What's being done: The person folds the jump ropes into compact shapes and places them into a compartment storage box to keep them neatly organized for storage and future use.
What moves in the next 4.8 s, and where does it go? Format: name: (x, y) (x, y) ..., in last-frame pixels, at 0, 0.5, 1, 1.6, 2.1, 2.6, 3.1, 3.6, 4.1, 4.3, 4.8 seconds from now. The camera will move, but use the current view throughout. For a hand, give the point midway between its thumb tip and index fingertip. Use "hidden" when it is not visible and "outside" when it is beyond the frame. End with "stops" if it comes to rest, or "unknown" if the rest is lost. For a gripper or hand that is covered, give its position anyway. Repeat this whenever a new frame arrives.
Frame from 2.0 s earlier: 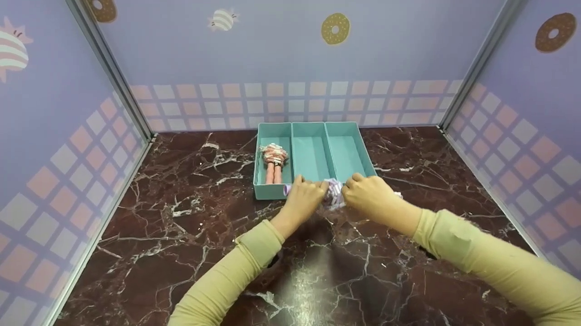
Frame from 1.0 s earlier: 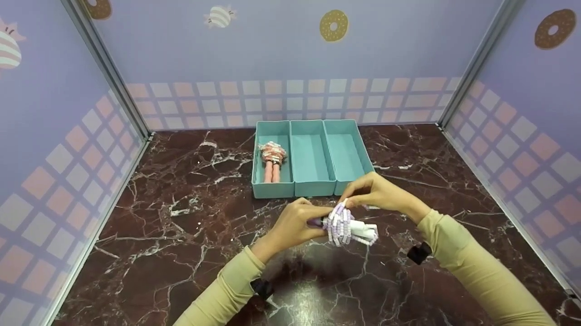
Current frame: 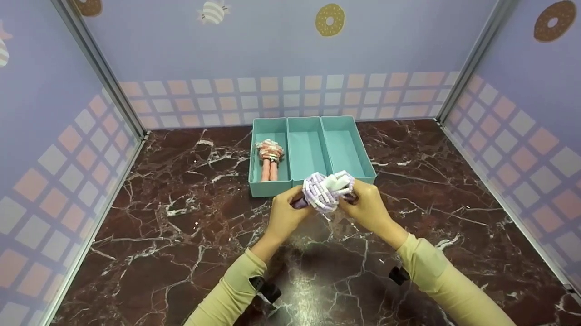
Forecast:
right hand: (337, 190) (339, 188) (342, 181) (335, 181) (338, 186) (343, 188) (346, 191) (346, 188) (349, 186) (346, 183) (344, 183)

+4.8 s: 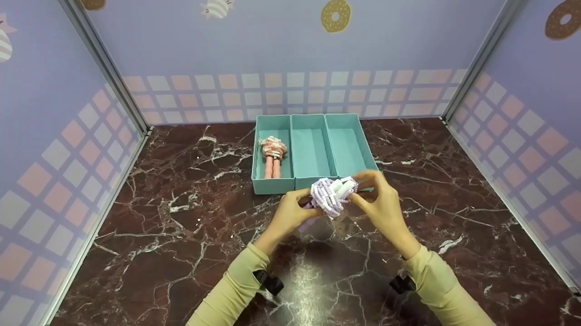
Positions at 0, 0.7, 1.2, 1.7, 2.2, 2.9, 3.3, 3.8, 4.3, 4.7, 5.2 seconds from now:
purple and white beaded jump rope: (327, 198) (327, 197) (324, 196) (324, 195) (322, 192) (323, 191) (323, 185) (321, 182) (320, 178) (317, 174) (314, 171)
left hand: (320, 198) (323, 197) (320, 195) (320, 194) (318, 191) (319, 192) (319, 186) (316, 184) (315, 179) (312, 176) (310, 173)
right hand: (348, 182) (351, 187) (358, 183) (359, 181) (356, 177) (352, 179) (353, 172) (355, 166) (355, 158) (363, 154) (366, 156)

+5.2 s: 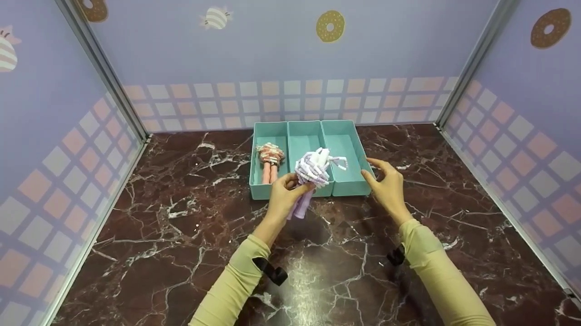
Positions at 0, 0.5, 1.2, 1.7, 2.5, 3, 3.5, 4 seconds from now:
purple and white beaded jump rope: (310, 176) (309, 175) (306, 173) (306, 159) (305, 146) (304, 142) (310, 154) (310, 154)
left hand: (306, 177) (305, 177) (303, 175) (302, 163) (303, 145) (302, 141) (295, 130) (297, 133)
right hand: (361, 161) (357, 173) (360, 178) stops

